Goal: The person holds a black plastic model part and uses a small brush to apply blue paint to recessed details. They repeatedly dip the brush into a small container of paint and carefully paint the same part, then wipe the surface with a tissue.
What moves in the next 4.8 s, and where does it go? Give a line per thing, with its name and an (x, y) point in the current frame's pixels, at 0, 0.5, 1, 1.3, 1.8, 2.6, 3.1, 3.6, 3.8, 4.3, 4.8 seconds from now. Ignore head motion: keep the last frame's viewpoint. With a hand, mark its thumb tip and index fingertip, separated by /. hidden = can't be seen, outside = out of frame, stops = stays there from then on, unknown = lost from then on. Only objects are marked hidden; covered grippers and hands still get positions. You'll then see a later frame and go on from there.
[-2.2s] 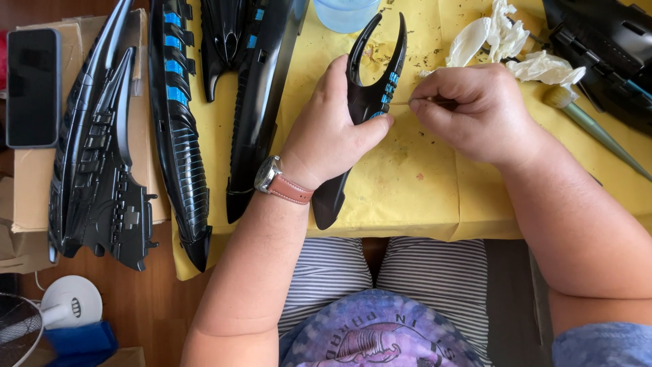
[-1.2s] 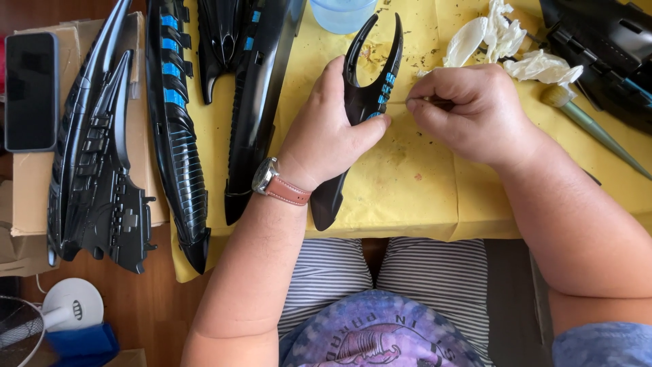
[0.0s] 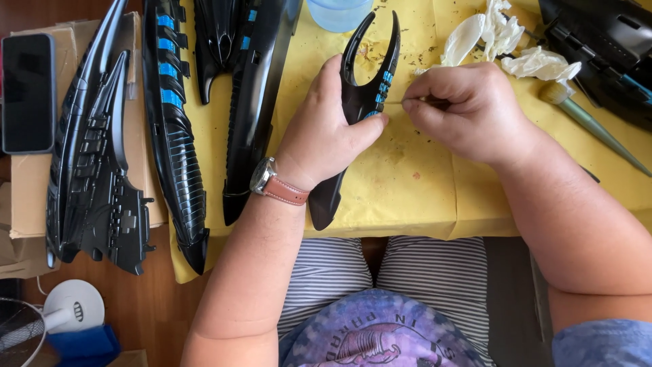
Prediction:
black two-pronged model part with blue details: (357, 107) (359, 107) (356, 107) (356, 109) (357, 106) (358, 108) (362, 118) stops
thin wooden toothpick: (396, 103) (398, 102) (396, 102) (397, 103) (397, 100) (399, 103) (417, 100) (409, 111) (412, 110) (410, 110) (407, 114)
left hand: (381, 117)/(349, 57) (385, 117)/(352, 61) (385, 116)/(355, 61) (383, 118)/(355, 60) (384, 119)/(352, 58) (386, 119)/(350, 58) (387, 132)/(365, 59) (387, 131)/(377, 60) stops
right hand: (415, 102)/(410, 104) (417, 100)/(423, 118) (416, 98)/(423, 118) (417, 97)/(424, 116) (414, 99)/(418, 111) (416, 101)/(419, 109) (431, 94)/(427, 92) (418, 106)/(415, 104) stops

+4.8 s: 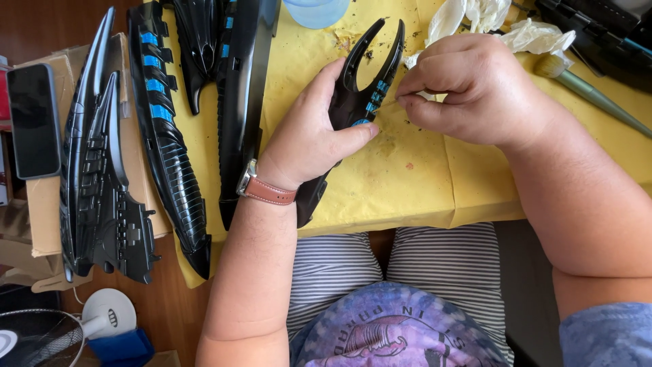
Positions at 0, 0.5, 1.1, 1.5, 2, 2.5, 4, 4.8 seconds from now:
thin wooden toothpick: (391, 103) (391, 101) (393, 99) (394, 99) (392, 103) (389, 102) (387, 94) (385, 84)
left hand: (373, 123)/(358, 51) (374, 122)/(359, 53) (374, 124)/(358, 53) (373, 124)/(359, 53) (374, 124)/(358, 55) (374, 125)/(359, 53) (361, 111)/(370, 61) (367, 106)/(350, 51)

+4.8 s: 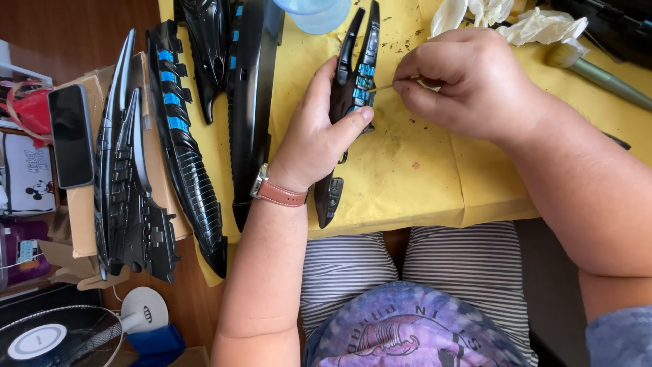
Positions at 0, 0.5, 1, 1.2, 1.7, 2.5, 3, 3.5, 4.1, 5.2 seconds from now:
thin wooden toothpick: (386, 87) (383, 91) (384, 93) (383, 89) (378, 90) (377, 90) (379, 84) (372, 89) (374, 87) (377, 87)
left hand: (368, 109)/(351, 57) (366, 109)/(331, 56) (368, 108)/(333, 57) (366, 108)/(329, 58) (362, 105)/(332, 58) (361, 104)/(334, 57) (360, 100)/(337, 58) (355, 97)/(347, 63) (355, 98)/(346, 63) (358, 99)/(351, 67)
right hand: (400, 84)/(401, 85) (402, 89)/(399, 91) (404, 87)/(404, 94) (401, 85)/(399, 90) (394, 86)/(395, 92) (394, 86)/(394, 91) (395, 86)/(393, 90) (388, 85)/(388, 90) (387, 89)/(387, 94) (391, 83)/(393, 92)

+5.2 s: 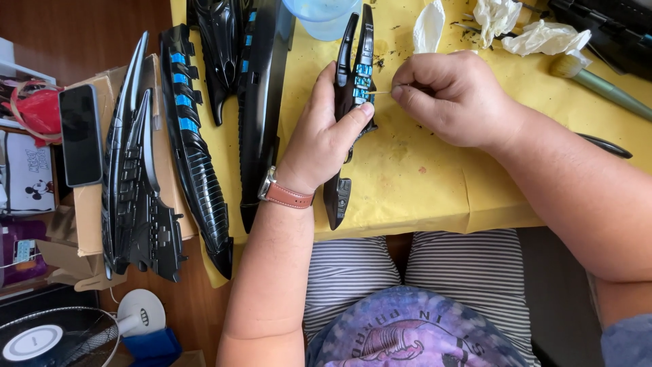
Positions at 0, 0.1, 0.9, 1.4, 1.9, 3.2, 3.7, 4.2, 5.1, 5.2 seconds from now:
thin wooden toothpick: (384, 93) (387, 92) (388, 92) (390, 93) (386, 97) (387, 93) (389, 99) (399, 90) (384, 93) (392, 88)
left hand: (366, 104)/(359, 73) (366, 104)/(360, 75) (369, 108)/(348, 61) (372, 111)/(326, 60) (371, 111)/(325, 60) (370, 111)/(325, 61) (370, 111)/(325, 61) (367, 108)/(354, 68) (371, 102)/(365, 78) (374, 104)/(366, 81)
right hand: (398, 89)/(400, 98) (400, 88)/(402, 97) (401, 88)/(402, 95) (407, 91)/(406, 96) (406, 92)/(405, 96) (405, 97)/(405, 100) (407, 95)/(407, 98) (413, 89)/(416, 92) (405, 85)/(423, 107) (416, 72)/(430, 89)

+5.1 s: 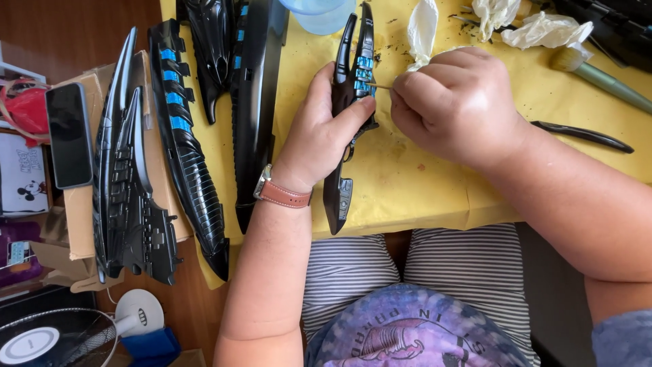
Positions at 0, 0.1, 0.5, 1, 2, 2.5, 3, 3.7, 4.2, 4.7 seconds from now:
thin wooden toothpick: (382, 87) (391, 81) (431, 55) (420, 85) (433, 88) (456, 45) outside hidden hidden hidden
black toothbrush: (560, 129) (560, 129) (560, 129) (560, 129) (560, 129) (560, 129) (560, 129) (560, 129) (560, 158) (507, 159)
left hand: (369, 96)/(363, 71) (372, 99)/(363, 74) (375, 105)/(354, 66) (378, 109)/(348, 62) (377, 110)/(344, 59) (373, 108)/(359, 57) (362, 106)/(367, 61) (356, 100)/(347, 55) (374, 104)/(351, 58) (375, 109)/(355, 59)
right hand: (403, 79)/(422, 102) (415, 64)/(429, 82) (417, 69)/(411, 55) (405, 85)/(397, 87) (423, 81)/(410, 102) (457, 47)/(438, 61) (452, 11)/outside (546, 19)/(550, 7) (565, 117)/(572, 104) (554, 113)/(538, 115)

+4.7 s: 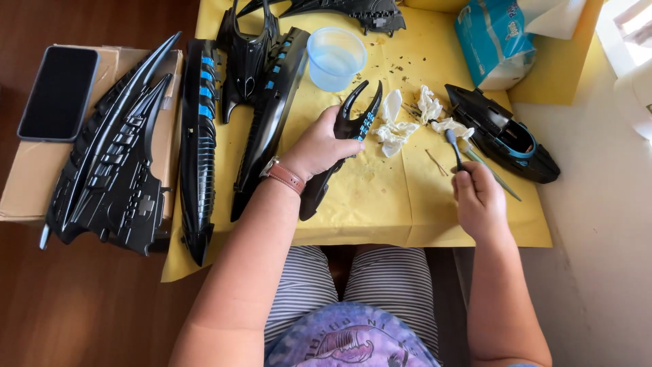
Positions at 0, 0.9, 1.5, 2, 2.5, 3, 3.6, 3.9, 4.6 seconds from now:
black toothbrush: (459, 166) (395, 145) (397, 138) (399, 148) (404, 131) (390, 151) (393, 158) (397, 143) (401, 142)
left hand: (366, 143)/(352, 112) (362, 152)/(358, 135) (363, 149)/(358, 134) (365, 151)/(360, 136) stops
right hand: (461, 172)/(453, 173) (389, 156)/(393, 153) (392, 152)/(396, 148) (398, 151)/(403, 147) (401, 149)/(408, 144) (392, 153)/(394, 149) (396, 157)/(398, 152) stops

